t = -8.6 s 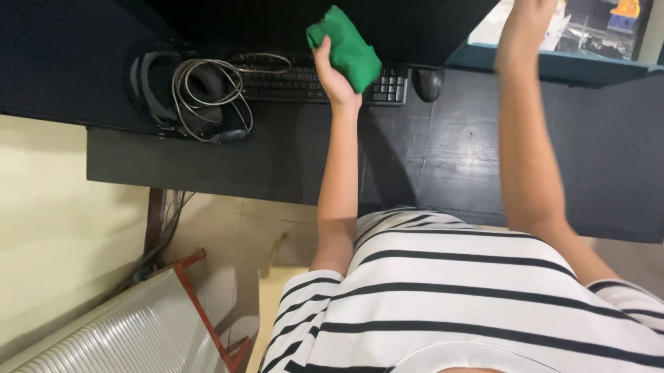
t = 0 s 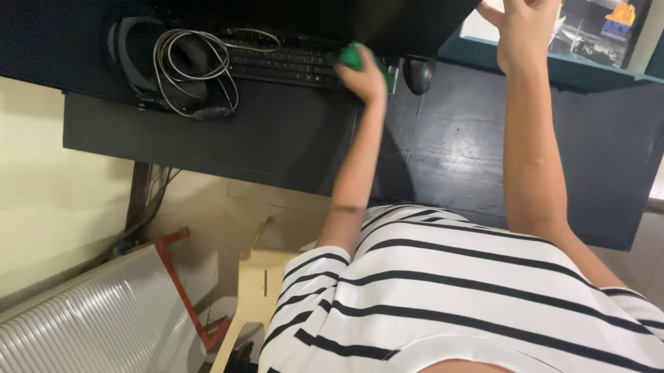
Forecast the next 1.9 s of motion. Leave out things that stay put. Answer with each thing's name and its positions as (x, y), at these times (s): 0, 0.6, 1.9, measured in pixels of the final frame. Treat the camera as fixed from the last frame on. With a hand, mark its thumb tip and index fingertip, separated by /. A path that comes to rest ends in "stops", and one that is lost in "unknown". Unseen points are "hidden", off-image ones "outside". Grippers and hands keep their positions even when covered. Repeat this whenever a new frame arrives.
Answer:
green cleaning cloth: (363, 64) (273, 43) outside
left hand: (360, 44)/(352, 55) (265, 22)/(261, 31) outside

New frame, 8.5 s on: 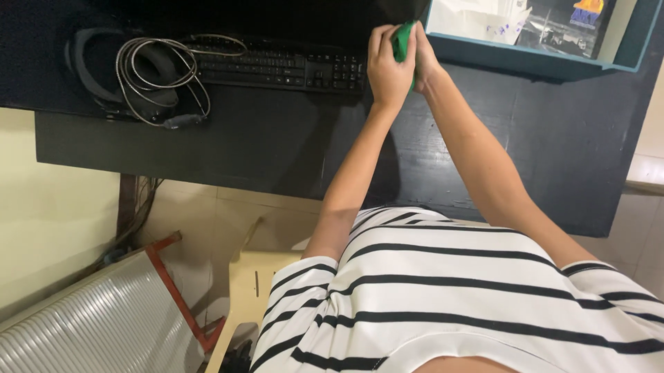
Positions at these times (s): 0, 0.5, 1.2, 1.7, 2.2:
green cleaning cloth: (403, 44) (399, 45) (397, 47) (384, 58) (372, 37)
left hand: (412, 36)/(401, 31) (411, 37)/(394, 29) (404, 34)/(389, 33) (395, 40)/(380, 38) (376, 14)/(359, 12)
right hand: (418, 19)/(389, 36) (417, 18)/(388, 38) (417, 15)/(386, 32) (416, 17)/(383, 34) (440, 2)/outside

